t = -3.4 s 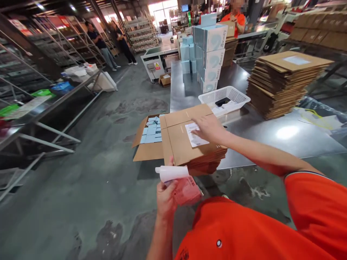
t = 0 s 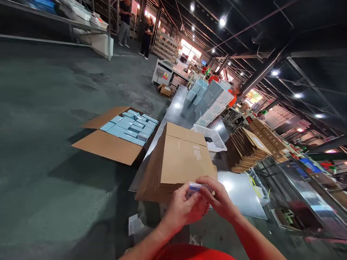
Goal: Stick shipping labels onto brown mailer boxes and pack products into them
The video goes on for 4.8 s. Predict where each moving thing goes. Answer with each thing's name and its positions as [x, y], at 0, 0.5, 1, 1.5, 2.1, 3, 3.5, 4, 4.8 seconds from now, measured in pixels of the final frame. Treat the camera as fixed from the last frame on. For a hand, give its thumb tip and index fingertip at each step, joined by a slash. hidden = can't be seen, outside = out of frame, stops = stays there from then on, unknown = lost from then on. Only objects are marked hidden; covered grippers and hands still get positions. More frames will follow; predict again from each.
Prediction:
strip of shipping labels: [197, 199] [195, 192] [194, 190] [197, 194] [209, 214] [187, 202] [167, 189] [194, 197] [209, 218]
flat brown mailer box: [185, 155] [185, 155] [185, 155] [185, 155] [185, 155] [185, 155] [185, 155] [205, 165] [257, 191]
white shipping label: hidden hidden hidden hidden hidden [191, 157] [193, 156] [207, 169] [228, 188]
left hand: [202, 192]/[201, 193] [199, 184]/[198, 188] [196, 182]/[195, 187] [199, 193]/[194, 196] [206, 201]/[200, 208] [191, 209]/[183, 208] [165, 185]/[161, 181] [193, 202]/[188, 197] [207, 204]/[198, 198]
right hand: [201, 189]/[197, 183] [198, 180]/[198, 184] [198, 179]/[198, 181] [204, 196]/[200, 186] [216, 197]/[206, 206] [189, 146]/[188, 146] [175, 175]/[171, 162] unknown

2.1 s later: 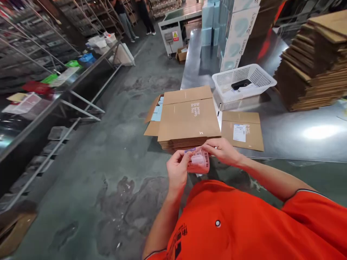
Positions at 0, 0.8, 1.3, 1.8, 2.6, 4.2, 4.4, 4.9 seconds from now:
strip of shipping labels: [198, 160] [190, 154] [170, 147] [188, 149] [199, 163] hidden [193, 152] [201, 161]
flat brown mailer box: [189, 114] [189, 114] [189, 114] [202, 118] [252, 131] [252, 131] [252, 131] hidden
flat brown mailer box: hidden hidden hidden [173, 117] [173, 117] [203, 113] [242, 115] [245, 129]
white shipping label: hidden [186, 117] [186, 116] [206, 123] [242, 135] [242, 135] [242, 135] hidden
white shipping label: hidden hidden hidden hidden hidden [209, 115] [247, 119] [246, 128]
left hand: [191, 151]/[190, 156] [190, 158]/[190, 158] [163, 145]/[165, 143] [183, 153]/[185, 150] [193, 153]/[189, 150] unknown
right hand: [201, 147]/[202, 155] [185, 107]/[187, 107] [176, 136]/[173, 127] unknown

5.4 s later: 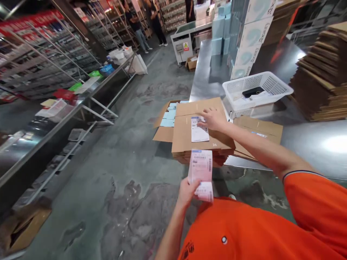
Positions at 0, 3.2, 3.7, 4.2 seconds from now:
strip of shipping labels: [201, 173] [218, 149] [212, 169] hidden
left hand: [198, 176]/[197, 179] [232, 151]/[230, 150] [219, 152]/[215, 157] unknown

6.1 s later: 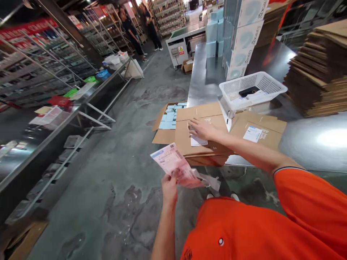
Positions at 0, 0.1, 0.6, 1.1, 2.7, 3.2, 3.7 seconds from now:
strip of shipping labels: hidden [177, 160] [209, 161] [198, 157] [200, 160] [212, 169] [226, 180]
flat brown mailer box: [202, 130] [202, 130] [202, 130] [248, 122] hidden hidden hidden
white shipping label: [198, 136] [197, 137] [205, 133] [251, 123] hidden hidden hidden
right hand: [192, 134]/[190, 126] [189, 144]/[188, 133] [253, 130]/[250, 133] [268, 135]/[265, 142] unknown

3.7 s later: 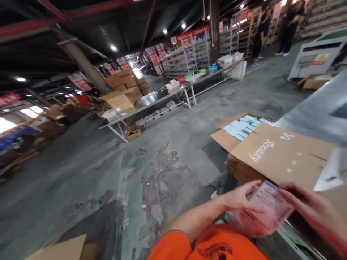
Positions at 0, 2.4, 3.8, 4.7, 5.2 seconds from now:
strip of shipping labels: [267, 208] [245, 183] [271, 201] [247, 171] [282, 233]
flat brown mailer box: [285, 157] [285, 157] [285, 157] [330, 175] outside
white shipping label: hidden [284, 140] [266, 155] [313, 176] [344, 196]
left hand: [271, 215]/[266, 185] [241, 181]/[248, 184] [244, 186]/[255, 194] [247, 180]/[245, 181] [282, 228]/[273, 225]
right hand: [281, 189]/[278, 190] [284, 139]/[298, 135] [261, 150]/[259, 142] outside unknown

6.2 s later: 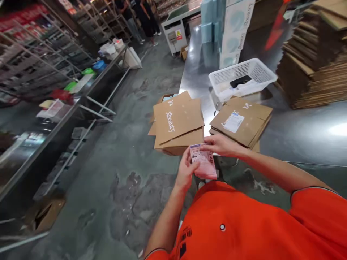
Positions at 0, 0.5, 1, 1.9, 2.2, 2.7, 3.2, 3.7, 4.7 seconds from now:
strip of shipping labels: [203, 162] [188, 158] [164, 145] [194, 156] [183, 162] [177, 165] [167, 148] [193, 155] [165, 164]
flat brown mailer box: [182, 141] [182, 141] [182, 141] [182, 141] [182, 141] [182, 141] [181, 124] [238, 123] [232, 124]
white shipping label: hidden [178, 120] [177, 118] [236, 123] [236, 123] [236, 123] [236, 123] hidden hidden
white shipping label: hidden hidden hidden hidden hidden [181, 130] [184, 128] [235, 125] [228, 125]
left hand: [201, 160]/[198, 152] [190, 159]/[189, 159] [163, 146]/[165, 148] [194, 165]/[194, 168] [181, 159]/[180, 152] [174, 167]/[175, 169] [167, 156]/[168, 151] [193, 160]/[194, 164] [159, 161]/[163, 164]
right hand: [200, 148]/[205, 151] [176, 115]/[176, 112] [170, 129]/[169, 121] [206, 140]/[204, 128] [183, 151]/[188, 153] [181, 122]/[179, 111] [193, 130]/[194, 121] [238, 133]/[248, 124] [178, 124]/[177, 112]

